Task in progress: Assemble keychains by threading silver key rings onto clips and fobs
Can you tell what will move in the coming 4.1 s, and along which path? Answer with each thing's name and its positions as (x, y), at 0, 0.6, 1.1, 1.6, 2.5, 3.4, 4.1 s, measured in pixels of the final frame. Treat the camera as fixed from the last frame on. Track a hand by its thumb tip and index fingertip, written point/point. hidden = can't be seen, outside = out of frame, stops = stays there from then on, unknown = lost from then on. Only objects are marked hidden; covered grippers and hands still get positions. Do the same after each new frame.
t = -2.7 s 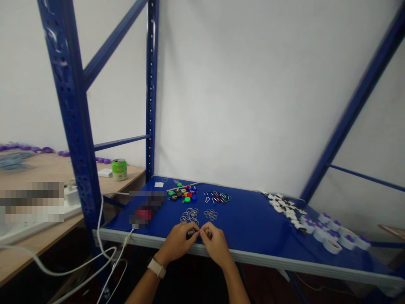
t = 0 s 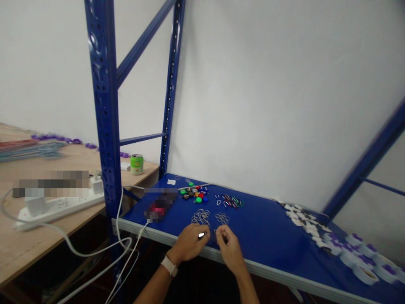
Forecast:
black key fob with ring: (202, 235) (202, 234) (203, 236) (203, 235) (193, 208) (202, 225) (190, 211)
left hand: (210, 233)/(210, 240) (211, 233)/(210, 241) (210, 236)/(210, 240) (210, 238)/(212, 239) (200, 200)/(200, 202) (208, 227)/(213, 223) (191, 213)/(197, 205)
right hand: (216, 230)/(217, 236) (210, 235)/(207, 234) (211, 234)/(212, 242) (217, 228)/(218, 241) (240, 214)/(238, 218) (215, 222)/(215, 232) (222, 233)/(223, 243)

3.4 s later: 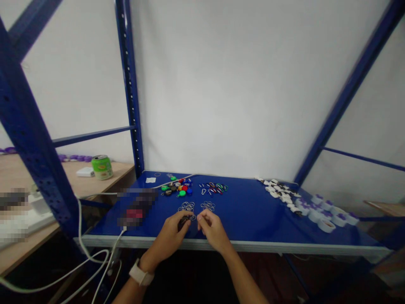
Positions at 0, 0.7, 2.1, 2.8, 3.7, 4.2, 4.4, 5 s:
black key fob with ring: (184, 220) (172, 208) (189, 222) (191, 224) stops
silver key ring: hidden hidden hidden hidden (213, 204) (211, 209) (200, 220) (197, 222)
left hand: (190, 221)/(196, 215) (173, 210)/(179, 200) (193, 228)/(197, 215) (194, 232)/(197, 220) stops
right hand: (198, 214)/(199, 224) (206, 223)/(209, 232) (216, 208)/(214, 207) (215, 205)/(214, 206) (216, 206)/(215, 209) (211, 205)/(212, 208) (200, 217)/(200, 219) (198, 218)/(198, 221)

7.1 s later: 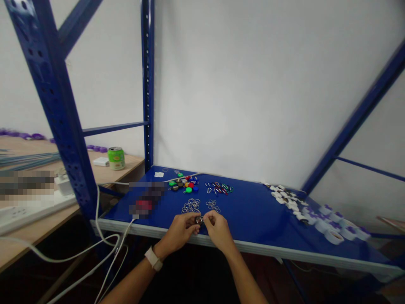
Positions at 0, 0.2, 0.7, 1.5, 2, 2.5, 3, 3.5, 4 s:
black key fob with ring: (199, 220) (199, 219) (194, 220) (191, 219) (189, 219) (187, 213) (182, 211) (183, 212) (187, 216)
small carabiner clip: hidden hidden hidden hidden hidden hidden hidden (215, 178) (202, 209)
left hand: (200, 227)/(203, 217) (200, 226)/(203, 216) (202, 224)/(205, 222) (201, 216)/(203, 221) (199, 213)/(197, 226) (195, 207)/(195, 218) (191, 205)/(190, 216) (192, 207)/(192, 217) (195, 211)/(196, 219)
right hand: (205, 216)/(203, 221) (204, 217)/(203, 221) (201, 220)/(197, 224) (203, 213)/(200, 218) (201, 214)/(200, 218) (219, 198)/(217, 199) (214, 184)/(215, 183) (216, 180)/(216, 180) (203, 211)/(200, 207)

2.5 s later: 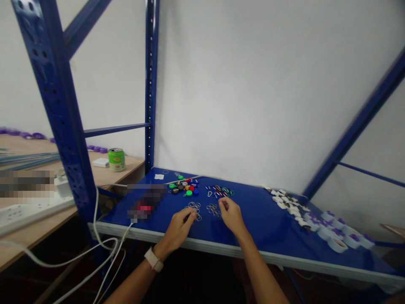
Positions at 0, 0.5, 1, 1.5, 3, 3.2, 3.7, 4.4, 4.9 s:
small carabiner clip: hidden hidden (216, 181) (203, 213) (197, 217) stops
right hand: (220, 202)/(218, 203) (215, 187)/(216, 187) (217, 183)/(216, 183) (203, 216)/(200, 211) (198, 221)/(198, 222) (197, 222)/(198, 222) (197, 222)/(200, 222) (198, 220)/(198, 224) (197, 222)/(196, 227)

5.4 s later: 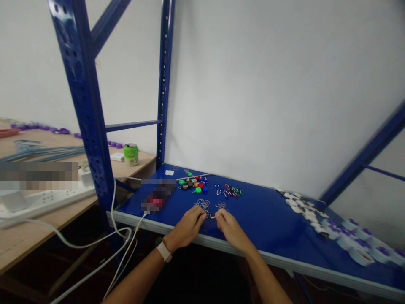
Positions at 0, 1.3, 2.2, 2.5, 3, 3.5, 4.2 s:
black key fob with ring: (202, 216) (190, 203) (191, 215) (187, 218) (186, 215) (190, 215) (191, 212)
small carabiner clip: (214, 217) (192, 209) (197, 207) (192, 203) (190, 202) (194, 205) (201, 212)
silver key ring: hidden hidden hidden hidden (200, 203) (207, 201) (204, 211)
left hand: (206, 215)/(208, 220) (191, 198)/(192, 196) (199, 203)/(198, 208) (192, 197)/(193, 200) (190, 196)/(191, 198) (196, 201)/(196, 205) (204, 212)/(204, 215)
right hand: (215, 212)/(217, 223) (201, 229)/(201, 240) (227, 200)/(225, 202) (209, 196)/(206, 196) (202, 199)/(202, 200) (209, 198)/(208, 201) (208, 209)/(206, 212)

